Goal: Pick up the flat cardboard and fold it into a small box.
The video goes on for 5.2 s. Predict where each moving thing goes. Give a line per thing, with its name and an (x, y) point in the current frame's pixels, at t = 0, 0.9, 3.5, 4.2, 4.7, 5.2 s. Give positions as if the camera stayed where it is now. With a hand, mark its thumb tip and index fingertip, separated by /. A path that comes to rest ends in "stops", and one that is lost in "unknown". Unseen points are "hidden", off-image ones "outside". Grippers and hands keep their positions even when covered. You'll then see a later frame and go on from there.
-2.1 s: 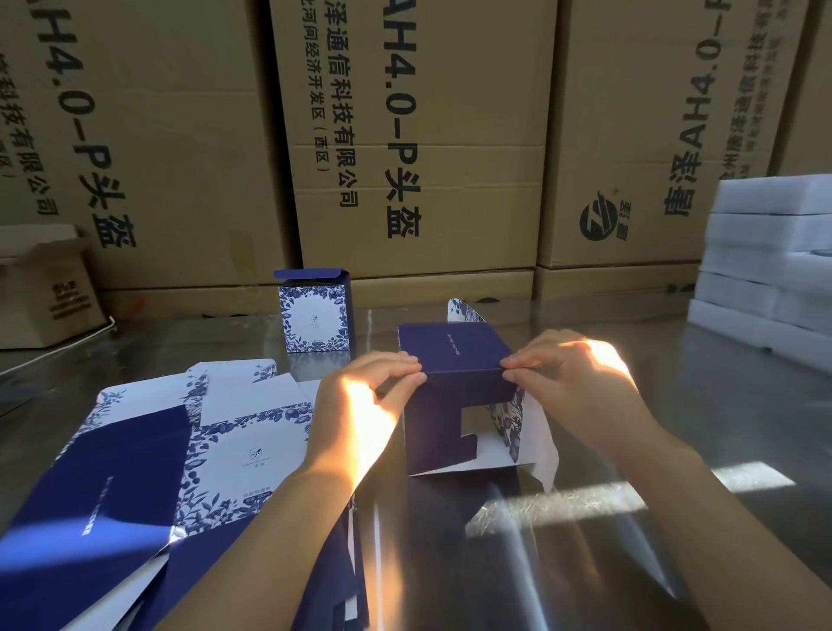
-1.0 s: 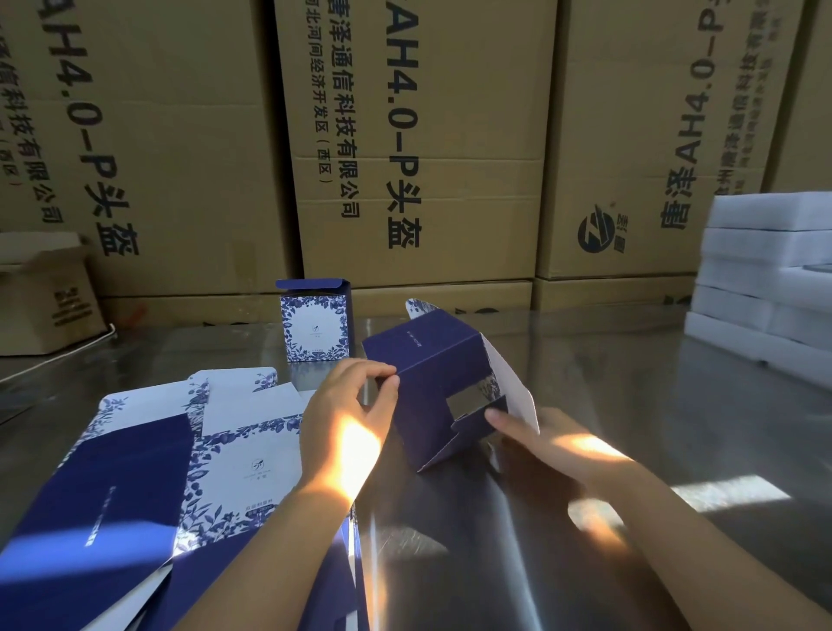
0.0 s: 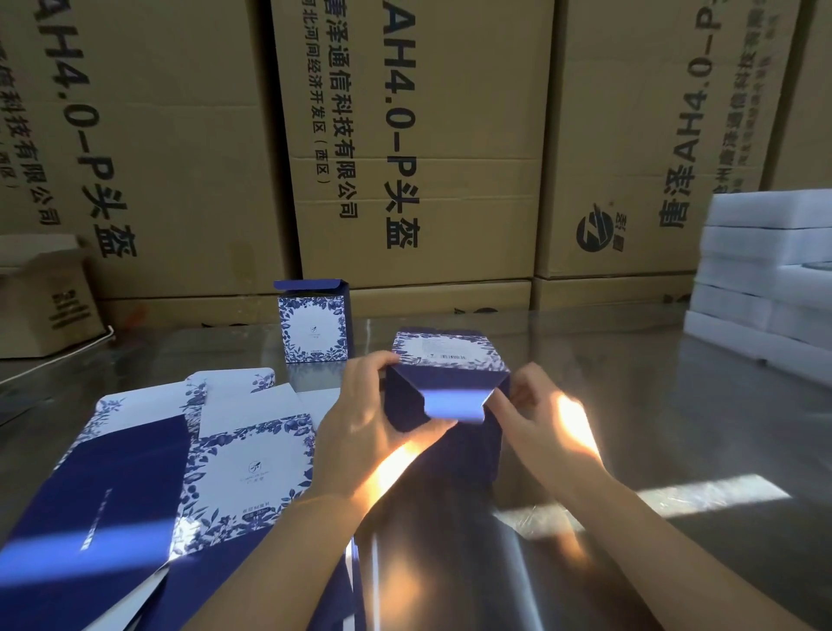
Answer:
blue floral cardboard box: (446, 397) (469, 399) (453, 394) (452, 393) (449, 393) (436, 383)
left hand: (453, 425)/(405, 357) (429, 414)/(448, 373) (399, 369)/(380, 406) (390, 375)/(377, 411) (383, 371)/(377, 392) (375, 363)/(371, 393)
right hand: (487, 391)/(505, 403) (504, 361)/(502, 354) (497, 376)/(500, 370) (499, 371)/(501, 368) (507, 371)/(507, 377) (512, 365)/(511, 371)

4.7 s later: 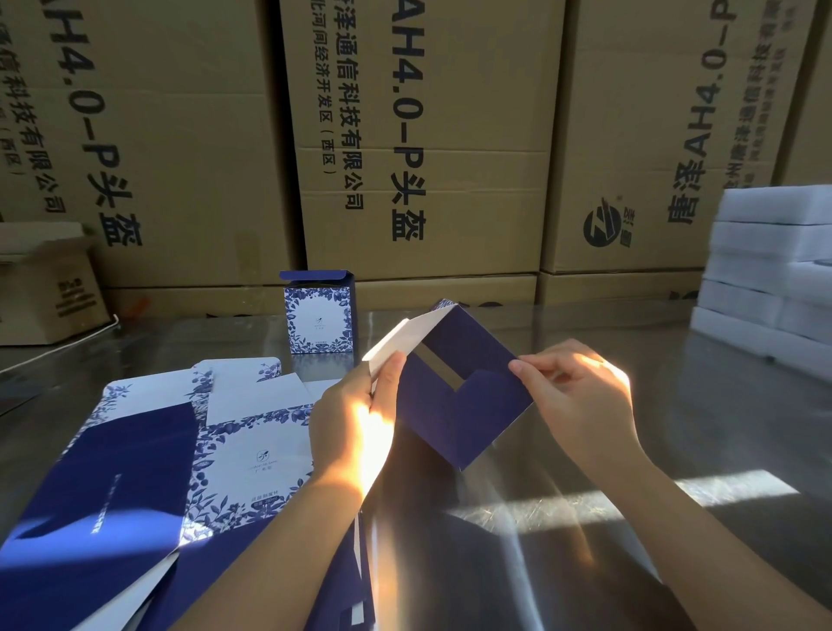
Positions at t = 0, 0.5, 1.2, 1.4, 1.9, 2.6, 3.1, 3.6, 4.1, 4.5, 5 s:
blue floral cardboard box: (458, 384) (445, 374) (430, 351) (436, 362) (446, 368) (446, 385) (463, 401) (464, 401) (468, 406) stops
left hand: (392, 361)/(385, 382) (385, 352)/(380, 383) (356, 339)/(367, 382) (355, 340)/(363, 375) (375, 346)/(373, 395) (348, 344)/(389, 333) (383, 356)/(423, 354) (435, 394)/(442, 372) (467, 392)/(465, 371) (458, 390)/(463, 383) (458, 391)/(468, 381)
right hand: (516, 363)/(516, 369) (521, 357)/(520, 363) (527, 353)/(522, 364) (542, 339)/(531, 348) (532, 343)/(530, 359) (542, 344)/(514, 383) (525, 354)/(513, 395) (482, 396)/(472, 366) (469, 395)/(466, 378) (468, 392)/(465, 384) (469, 394)/(464, 385)

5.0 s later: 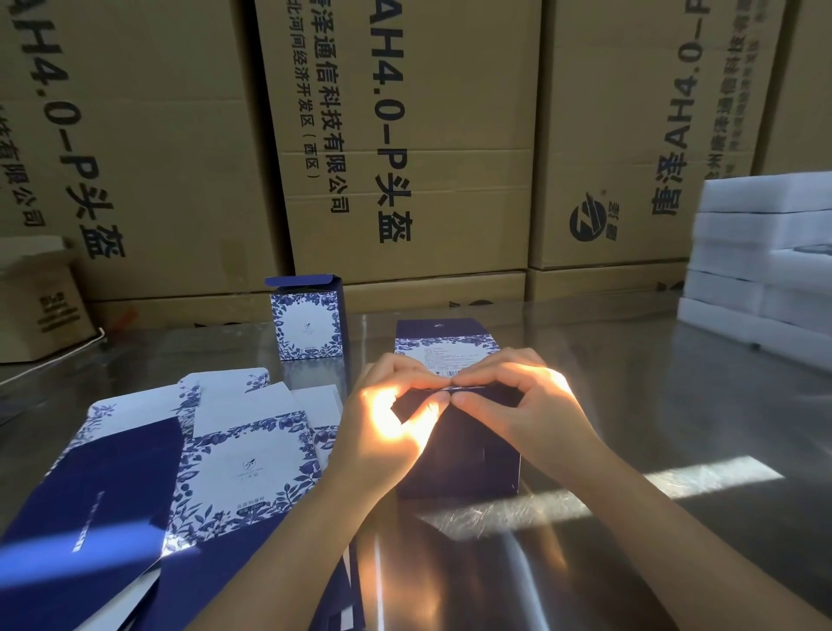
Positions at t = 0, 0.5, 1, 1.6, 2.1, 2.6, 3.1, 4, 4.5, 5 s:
left hand: (444, 392)/(453, 382) (441, 390)/(447, 386) (444, 396)/(448, 377) (443, 397)/(447, 377) (437, 393)/(442, 374) (427, 395)/(431, 373) (423, 391)/(434, 374) (428, 389)/(433, 378) (450, 388)/(450, 377) (449, 421)/(454, 377)
right hand: (455, 395)/(450, 386) (450, 392)/(448, 389) (460, 397)/(462, 382) (461, 397)/(461, 383) (471, 394)/(469, 381) (481, 395)/(472, 374) (483, 393)/(478, 373) (489, 390)/(496, 385) (458, 397)/(451, 388) (455, 431)/(444, 369)

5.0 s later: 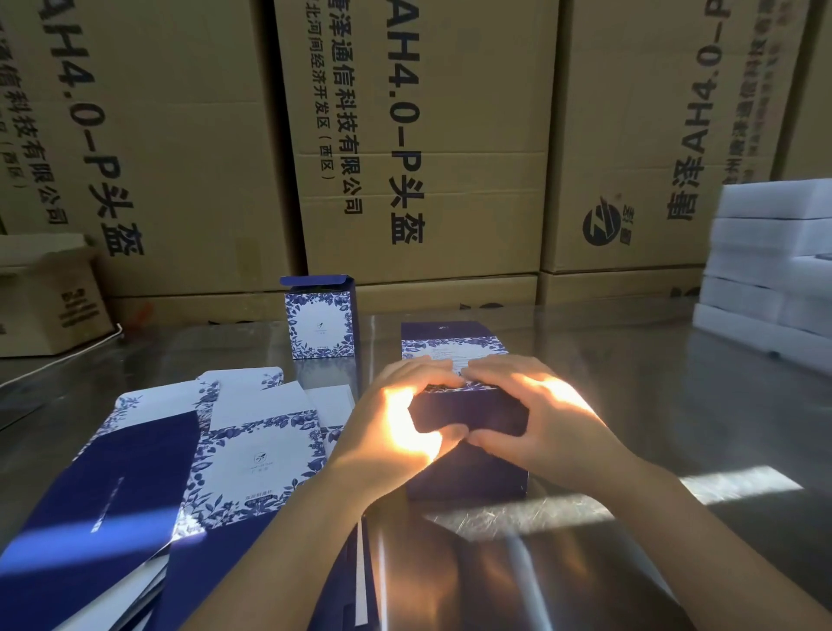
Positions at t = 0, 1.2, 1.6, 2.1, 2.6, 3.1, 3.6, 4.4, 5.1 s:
blue floral cardboard box: (463, 406) (462, 408) (460, 408) (468, 404) (463, 400) (460, 400) (458, 366) (468, 360) (471, 358)
right hand: (469, 433)/(459, 371) (466, 405)/(469, 378) (466, 396)/(467, 377) (507, 360)/(494, 343) (497, 416)/(493, 348) (498, 376)/(493, 332) (508, 359)/(496, 332) (517, 337)/(489, 346) (514, 366)/(507, 345)

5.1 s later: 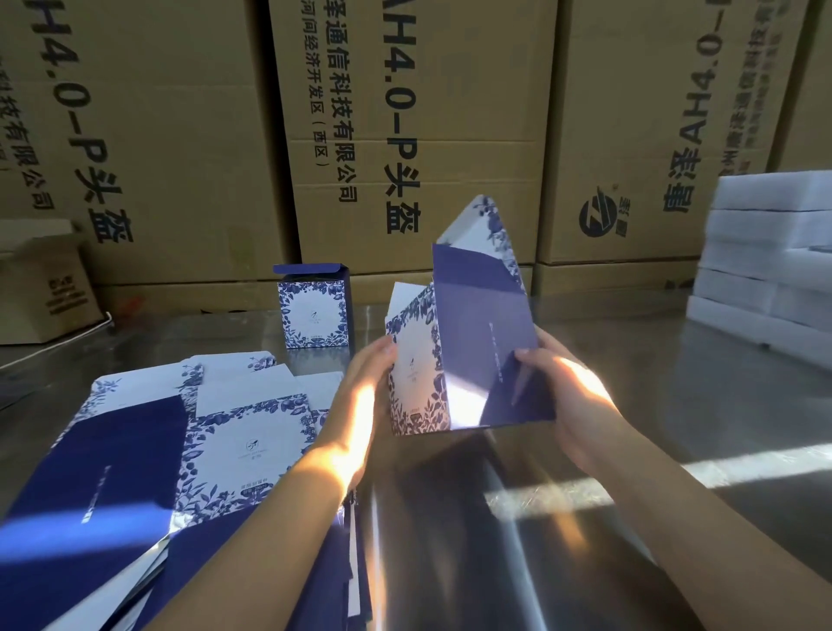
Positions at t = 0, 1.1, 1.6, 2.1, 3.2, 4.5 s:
blue floral cardboard box: (465, 346) (445, 325) (464, 352) (447, 369) (539, 349) (494, 342)
left hand: (397, 349)/(405, 333) (389, 332)/(389, 314) (397, 343)/(425, 322) (408, 343)/(429, 332) (463, 377)/(477, 353) (419, 358)/(446, 322)
right hand: (509, 354)/(502, 333) (504, 365)/(509, 321) (528, 374)/(517, 330) (527, 370)/(524, 324) (520, 384)/(534, 401) (480, 374)/(461, 382)

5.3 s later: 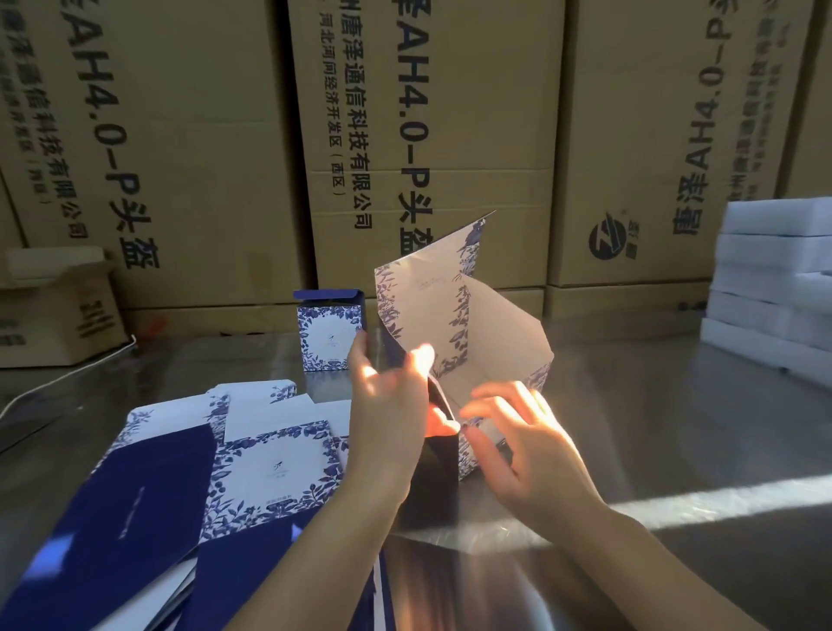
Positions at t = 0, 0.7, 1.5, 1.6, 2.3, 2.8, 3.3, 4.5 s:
blue floral cardboard box: (462, 364) (475, 420) (464, 402) (463, 402) (471, 400) (482, 399) (498, 401) (519, 399)
left hand: (418, 345)/(378, 319) (456, 401)/(477, 389) (443, 410)/(443, 361) (449, 412)/(441, 355) (442, 391)/(446, 376) (454, 402)/(457, 394) (482, 407)/(475, 413) (478, 412)/(460, 423)
right hand: (467, 428)/(460, 420) (528, 395)/(527, 371) (512, 419)/(499, 361) (510, 420)/(496, 366) (507, 398)/(500, 383) (511, 395)/(500, 402) (504, 405)/(493, 403) (500, 411)/(490, 412)

